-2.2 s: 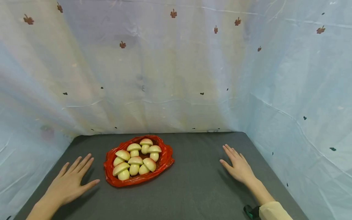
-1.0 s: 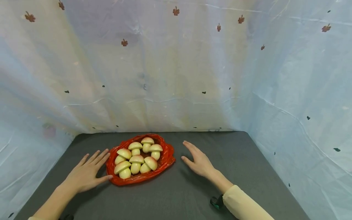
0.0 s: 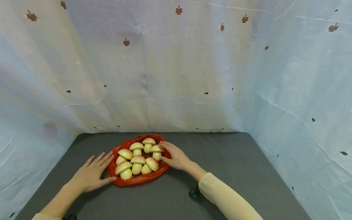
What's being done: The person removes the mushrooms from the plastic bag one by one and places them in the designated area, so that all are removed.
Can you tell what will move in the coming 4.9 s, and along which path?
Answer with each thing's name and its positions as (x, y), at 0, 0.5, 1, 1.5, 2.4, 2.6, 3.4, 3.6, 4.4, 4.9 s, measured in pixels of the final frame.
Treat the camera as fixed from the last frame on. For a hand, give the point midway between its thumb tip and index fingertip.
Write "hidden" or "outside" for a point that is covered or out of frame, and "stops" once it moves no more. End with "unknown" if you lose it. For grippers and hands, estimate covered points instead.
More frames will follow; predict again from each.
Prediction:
cream toy mushroom with pinkish cap: (157, 152) (157, 152) (157, 152) (157, 152) (161, 149) (163, 146) (176, 142) (179, 142) (184, 146) (183, 146)
right hand: (157, 151) (153, 153) (153, 153) (153, 153) (158, 149) (160, 147) (174, 143) (176, 143) (180, 146) (180, 146)

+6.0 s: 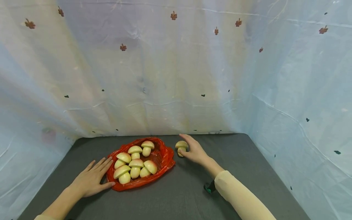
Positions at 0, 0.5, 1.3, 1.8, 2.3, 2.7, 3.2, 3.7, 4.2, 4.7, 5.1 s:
cream toy mushroom with pinkish cap: (148, 168) (148, 168) (148, 168) (148, 167) (148, 165) (149, 165) (150, 161) (157, 154) (171, 147) (184, 143) (192, 141)
right hand: (176, 144) (165, 151) (146, 168) (145, 166) (143, 166) (144, 166) (145, 162) (154, 156) (168, 149) (182, 145) (190, 143)

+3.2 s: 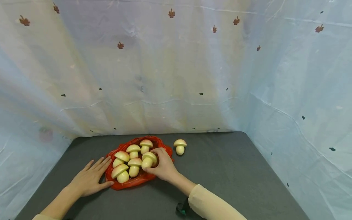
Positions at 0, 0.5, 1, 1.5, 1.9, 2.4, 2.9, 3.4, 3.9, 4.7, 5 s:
cream toy mushroom with pinkish cap: (149, 160) (156, 153) (170, 146) (183, 142) (190, 139) (194, 141) (194, 145) stops
right hand: (144, 161) (152, 154) (167, 147) (181, 144) (189, 141) (192, 142) (191, 146) (192, 148) (192, 148) (187, 143) (180, 141)

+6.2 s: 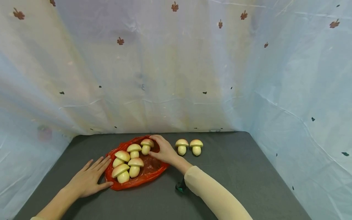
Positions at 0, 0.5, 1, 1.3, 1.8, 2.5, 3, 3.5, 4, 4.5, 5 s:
cream toy mushroom with pinkish cap: (147, 145) (146, 146) (147, 146) (147, 146) (147, 145) (152, 141) (165, 139) (183, 138) (198, 141) (209, 143) (213, 145)
right hand: (146, 145) (143, 146) (143, 146) (143, 146) (144, 145) (149, 141) (163, 139) (180, 140) (196, 142) (207, 144) (210, 146)

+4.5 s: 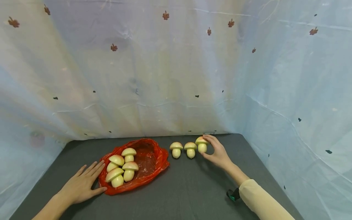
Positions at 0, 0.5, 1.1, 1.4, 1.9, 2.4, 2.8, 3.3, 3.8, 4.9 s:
right hand: (200, 146) (204, 148) (202, 151) (201, 152) (201, 151) (201, 150) (194, 147) (176, 147) (149, 158) (124, 170)

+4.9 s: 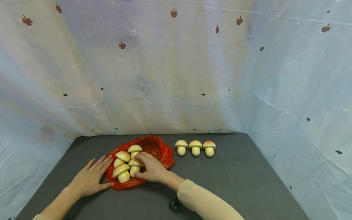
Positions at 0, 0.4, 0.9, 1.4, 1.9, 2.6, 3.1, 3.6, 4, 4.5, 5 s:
cream toy mushroom with pinkish cap: (135, 167) (135, 167) (135, 166) (136, 164) (139, 160) (153, 155) (167, 149) (185, 146) (198, 143) (212, 140) (223, 141)
right hand: (131, 166) (130, 168) (130, 168) (132, 165) (135, 161) (149, 157) (164, 151) (183, 147) (196, 145) (210, 142) (221, 141)

